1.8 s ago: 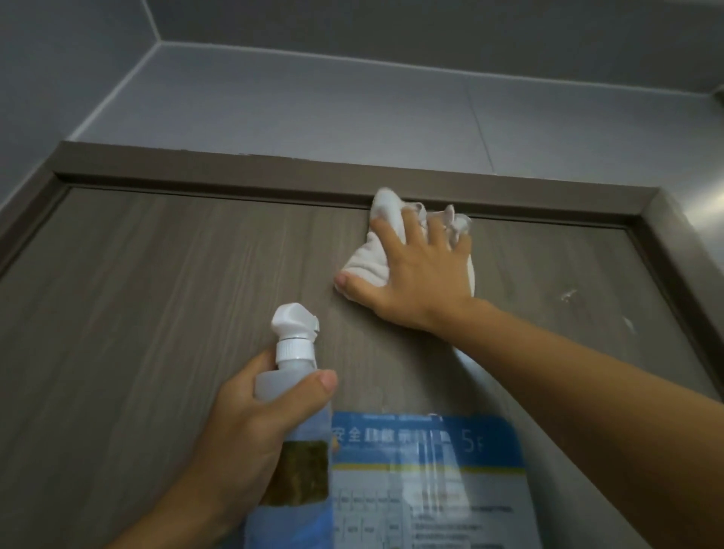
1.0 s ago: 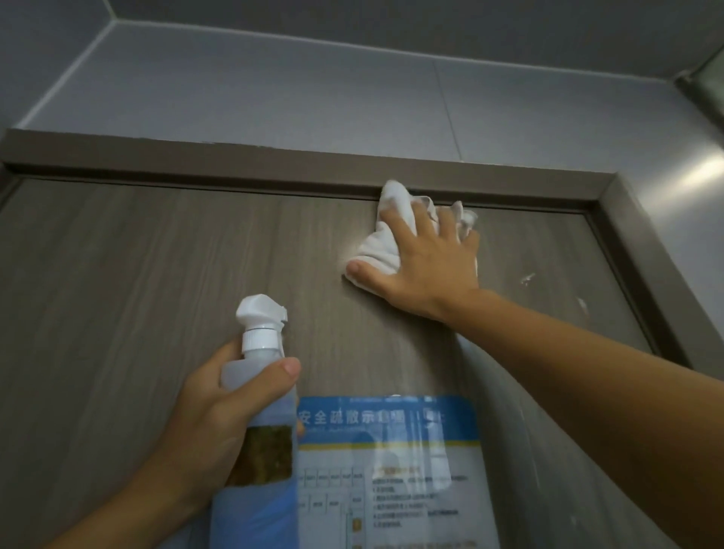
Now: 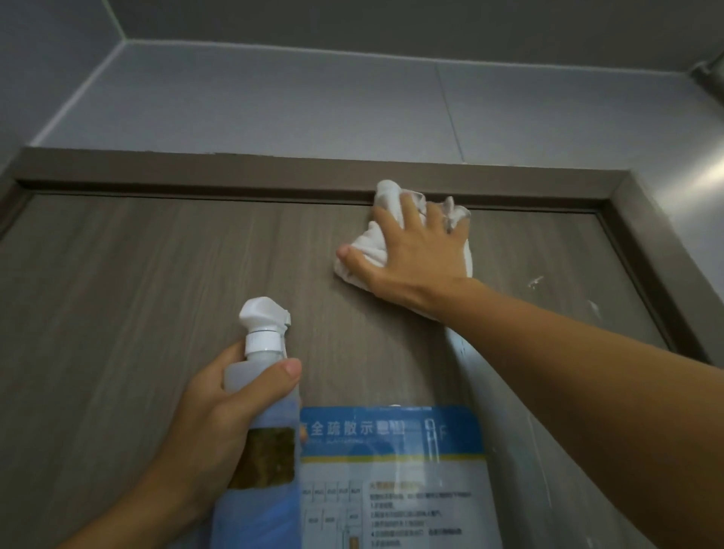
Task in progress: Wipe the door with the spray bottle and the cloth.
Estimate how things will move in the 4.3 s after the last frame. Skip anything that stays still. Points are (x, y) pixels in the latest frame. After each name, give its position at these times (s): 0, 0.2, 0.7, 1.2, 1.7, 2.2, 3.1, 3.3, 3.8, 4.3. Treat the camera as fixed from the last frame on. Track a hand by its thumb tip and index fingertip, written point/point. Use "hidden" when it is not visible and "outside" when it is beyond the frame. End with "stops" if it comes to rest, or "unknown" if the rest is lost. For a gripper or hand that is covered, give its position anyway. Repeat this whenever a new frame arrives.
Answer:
spray bottle with blue liquid: (261, 453) (264, 455) (253, 459) (257, 464) (269, 466) (298, 437) (402, 455) (444, 430) (448, 434) (491, 440)
white cloth: (405, 243) (362, 250) (364, 318) (371, 247) (415, 283) (447, 299) (484, 262) (500, 312) (524, 246) (561, 347)
left hand: (303, 378)/(294, 372) (305, 381)/(295, 367) (291, 373)/(283, 370) (294, 369)/(284, 375) (317, 385)/(297, 357) (336, 344)/(324, 343) (440, 371)/(411, 369) (477, 348)/(448, 341) (482, 359)/(450, 354) (556, 379)/(486, 359)
right hand: (344, 248)/(371, 215) (309, 273)/(313, 228) (345, 396)/(320, 303) (312, 281)/(340, 222) (364, 313)/(381, 248) (394, 339)/(415, 275) (436, 290)/(449, 234) (455, 357)/(456, 284) (480, 248)/(494, 208) (533, 401)/(514, 316)

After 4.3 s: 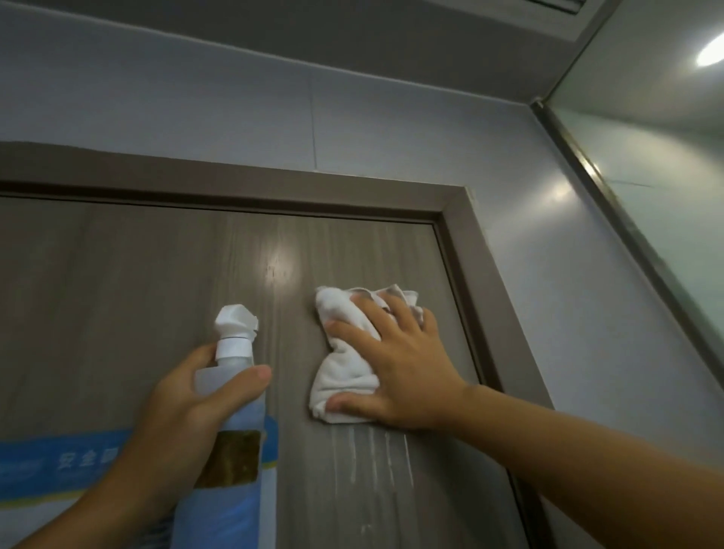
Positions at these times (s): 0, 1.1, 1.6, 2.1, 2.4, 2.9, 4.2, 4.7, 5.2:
spray bottle with blue liquid: (225, 455) (228, 458) (218, 464) (221, 462) (221, 461) (213, 496) outside outside outside
white cloth: (364, 351) (404, 301) (403, 286) (378, 366) (369, 295) (347, 457) (439, 430) (459, 529) (393, 463)
left hand: (280, 392)/(265, 370) (260, 399)/(262, 366) (259, 384)/(253, 372) (260, 380)/(255, 372) (261, 378)/(253, 375) (253, 402)/(246, 399) (247, 524)/(249, 480) (252, 525)/(253, 484) (253, 519)/(249, 485)
right hand: (331, 404)/(330, 323) (366, 317)/(380, 262) (365, 304)/(382, 256) (332, 400)/(353, 328) (314, 290)/(355, 259) (312, 544)/(315, 425) (395, 477)/(419, 394) outside/(429, 477) (334, 526)/(367, 437)

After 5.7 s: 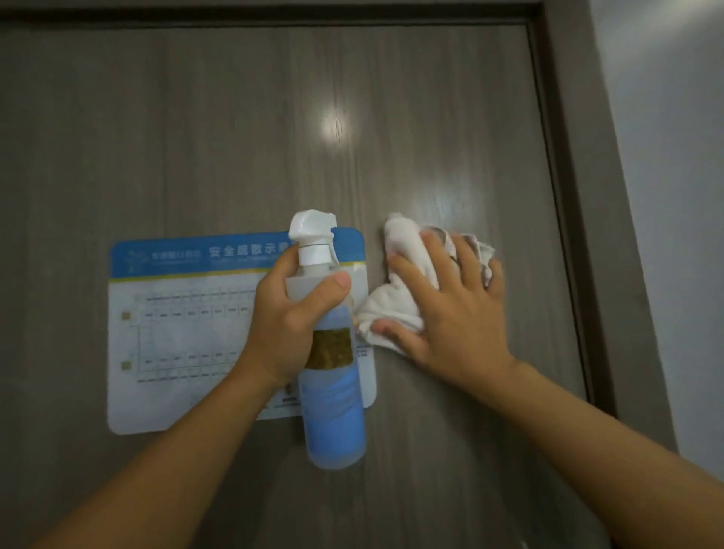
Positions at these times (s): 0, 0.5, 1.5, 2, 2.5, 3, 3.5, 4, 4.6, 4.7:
spray bottle with blue liquid: (325, 346) (321, 345) outside outside outside outside outside outside outside outside
white cloth: (421, 283) (418, 308) (127, 157) (119, 160) (48, 231) (31, 422) outside outside outside outside
left hand: (343, 278)/(336, 263) (341, 270)/(330, 256) outside outside outside outside outside outside outside outside
right hand: (377, 319)/(399, 258) (392, 356)/(389, 288) (52, 196)/(101, 143) (54, 193)/(97, 141) outside/(25, 216) outside/(3, 382) outside outside outside outside

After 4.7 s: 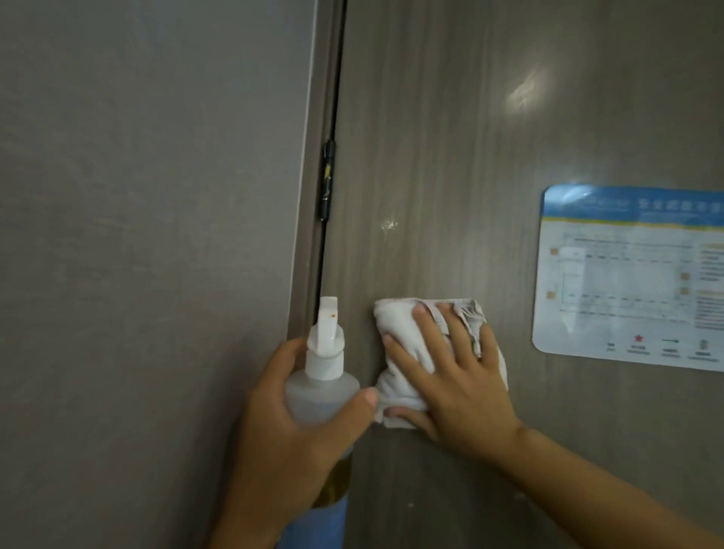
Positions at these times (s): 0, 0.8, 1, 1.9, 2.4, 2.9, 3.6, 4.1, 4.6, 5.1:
spray bottle with blue liquid: (316, 475) (324, 462) (330, 453) (334, 471) (396, 536) outside outside outside outside outside
white cloth: (434, 359) (462, 323) (440, 293) (439, 300) (484, 360) (686, 431) (676, 432) (669, 440) (542, 499) (381, 524)
left hand: (372, 402)/(340, 355) (379, 403)/(352, 345) (382, 387)/(351, 329) (377, 400)/(347, 367) (428, 467)/(399, 423) outside/(490, 504) outside outside outside outside
right hand: (388, 401)/(394, 330) (408, 366)/(431, 291) (381, 334)/(406, 257) (408, 339)/(416, 281) (445, 397)/(456, 339) (621, 450)/(655, 401) (607, 458)/(643, 404) (602, 467)/(634, 411) (475, 529)/(508, 465) outside/(346, 506)

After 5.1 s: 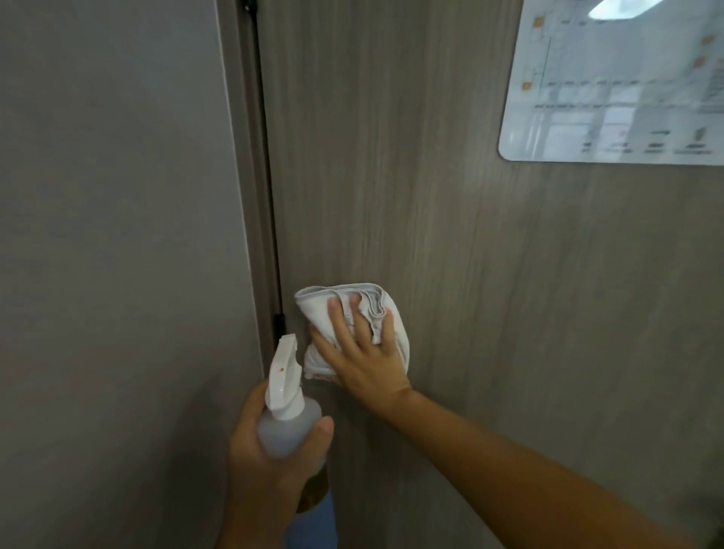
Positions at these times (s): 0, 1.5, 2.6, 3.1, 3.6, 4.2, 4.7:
spray bottle with blue liquid: (299, 478) (251, 506) (327, 421) (423, 391) (555, 383) outside outside
white cloth: (353, 332) (335, 241) (389, 284) (650, 240) (580, 252) outside outside
left hand: (331, 426)/(292, 384) (279, 438)/(240, 401) (352, 375)/(312, 329) (451, 347)/(418, 302) (560, 353)/(566, 304) outside outside
right hand: (329, 358)/(320, 318) (301, 276)/(302, 224) (357, 306)/(356, 258) (579, 256)/(633, 207) (529, 279)/(550, 228) outside outside

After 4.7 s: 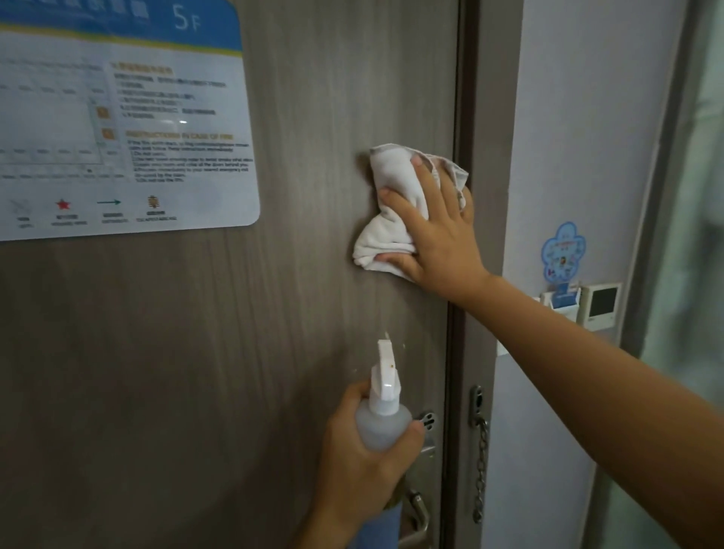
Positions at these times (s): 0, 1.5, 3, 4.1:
spray bottle with blue liquid: (378, 478) (293, 525) (260, 469) outside
white cloth: (409, 212) (404, 375) (386, 264) (235, 392)
left hand: (426, 432)/(397, 395) (339, 478)/(312, 416) (292, 405)/(266, 359) (78, 521)/(47, 479)
right hand: (373, 246)/(388, 186) (361, 403)/(381, 351) (338, 288)/(370, 241) (205, 434)/(189, 388)

